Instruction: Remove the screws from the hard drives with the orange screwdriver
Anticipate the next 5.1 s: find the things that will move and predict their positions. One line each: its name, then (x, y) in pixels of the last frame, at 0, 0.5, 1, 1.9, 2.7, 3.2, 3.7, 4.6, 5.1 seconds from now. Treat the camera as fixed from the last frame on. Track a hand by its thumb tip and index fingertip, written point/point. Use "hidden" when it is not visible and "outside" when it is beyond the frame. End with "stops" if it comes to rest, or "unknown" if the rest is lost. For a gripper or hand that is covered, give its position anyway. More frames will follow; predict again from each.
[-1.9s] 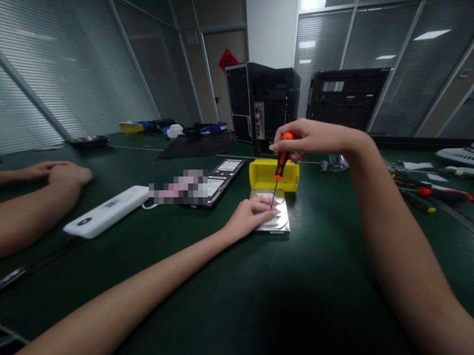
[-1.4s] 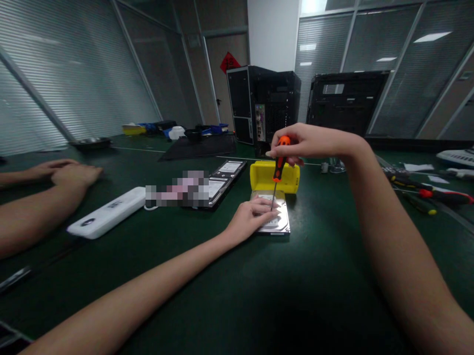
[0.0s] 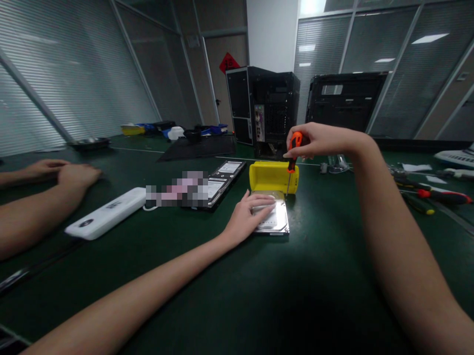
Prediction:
orange and black screwdriver: (293, 162) (290, 167) (288, 168) (285, 169) stops
right hand: (289, 160)/(289, 152) (286, 164)/(287, 159) (286, 165)/(287, 160) (278, 156)/(279, 161) (286, 167)/(281, 164) (281, 165)/(281, 161) (279, 154)/(281, 162) (277, 157)/(278, 160) (271, 159)/(285, 166)

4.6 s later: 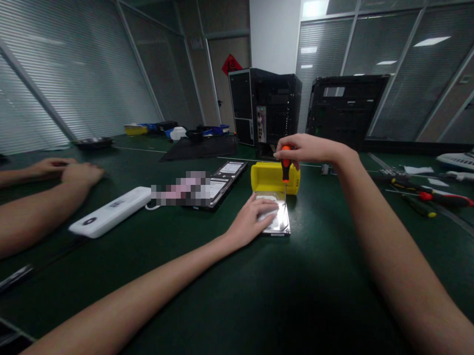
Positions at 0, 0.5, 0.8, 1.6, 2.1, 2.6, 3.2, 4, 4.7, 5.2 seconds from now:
left hand: (276, 215)/(283, 208) (276, 216)/(283, 209) (274, 218)/(281, 210) (274, 217)/(281, 210) (274, 216)/(282, 210) (274, 216)/(282, 210) (274, 216)/(282, 208) (273, 217)/(279, 200) stops
right hand: (278, 159)/(280, 162) (272, 160)/(286, 167) (274, 161)/(288, 167) (271, 161)/(282, 165) (284, 159)/(276, 155) (283, 163)/(275, 162) (284, 162)/(273, 162) (280, 166)/(271, 161) (281, 165)/(272, 161) (280, 165)/(274, 164)

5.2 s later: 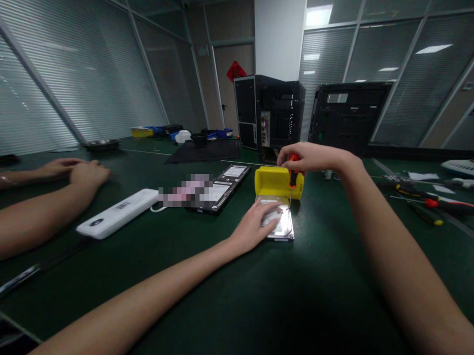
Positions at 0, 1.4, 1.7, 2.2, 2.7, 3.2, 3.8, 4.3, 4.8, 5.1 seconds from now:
orange and black screwdriver: (293, 177) (293, 179) (296, 178) (294, 176) (298, 178) (304, 181) (294, 182) (296, 181) stops
left hand: (278, 221)/(284, 205) (277, 221)/(283, 206) (278, 221)/(284, 206) (279, 221)/(286, 205) (287, 217)/(290, 206) (297, 212)/(300, 211) (298, 217)/(300, 214) (302, 224)/(299, 213) stops
right hand: (286, 169)/(280, 169) (291, 173)/(279, 163) (287, 172)/(287, 170) (290, 172)/(285, 172) (298, 176)/(289, 169) (301, 177)/(295, 173) (289, 174)/(274, 168) (289, 176)/(277, 167) (291, 176)/(283, 171) (297, 177)/(284, 168)

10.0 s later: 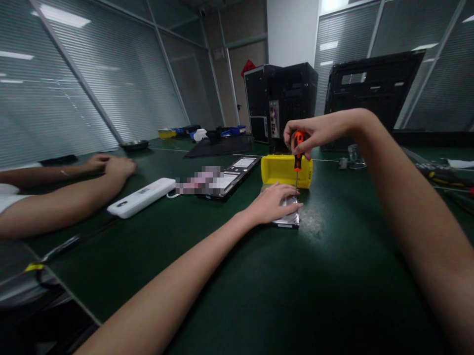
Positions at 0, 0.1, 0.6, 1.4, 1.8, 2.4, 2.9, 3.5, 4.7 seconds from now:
right hand: (294, 157)/(285, 146) (295, 157)/(288, 150) (289, 142)/(289, 148) (284, 141)/(291, 155) (285, 145)/(292, 154) (285, 143)/(293, 155) (283, 146)/(283, 153) (289, 149)/(284, 152) (284, 148)/(290, 156)

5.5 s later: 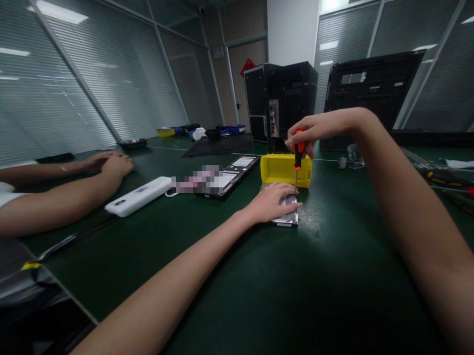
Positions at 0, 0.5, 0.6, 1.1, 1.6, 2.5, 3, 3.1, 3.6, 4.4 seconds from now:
orange and black screwdriver: (298, 159) (297, 159) (295, 159) (295, 158) (295, 158) (299, 158) (304, 144) (309, 137) (306, 145) (304, 149)
left hand: (302, 206)/(302, 196) (302, 206)/(302, 195) (302, 206)/(302, 195) (302, 206)/(302, 195) (302, 206)/(302, 195) (302, 207)/(302, 196) (280, 184)/(283, 180) (275, 180)/(279, 179) (267, 188)/(274, 182) (272, 200)/(270, 183)
right hand: (287, 146)/(292, 153) (282, 149)/(294, 155) (280, 145)/(293, 155) (285, 139)/(292, 152) (277, 141)/(289, 152) (283, 144)/(300, 152) (294, 134)/(299, 138) (299, 123)/(304, 130) (297, 132)/(303, 139) (293, 137)/(299, 145)

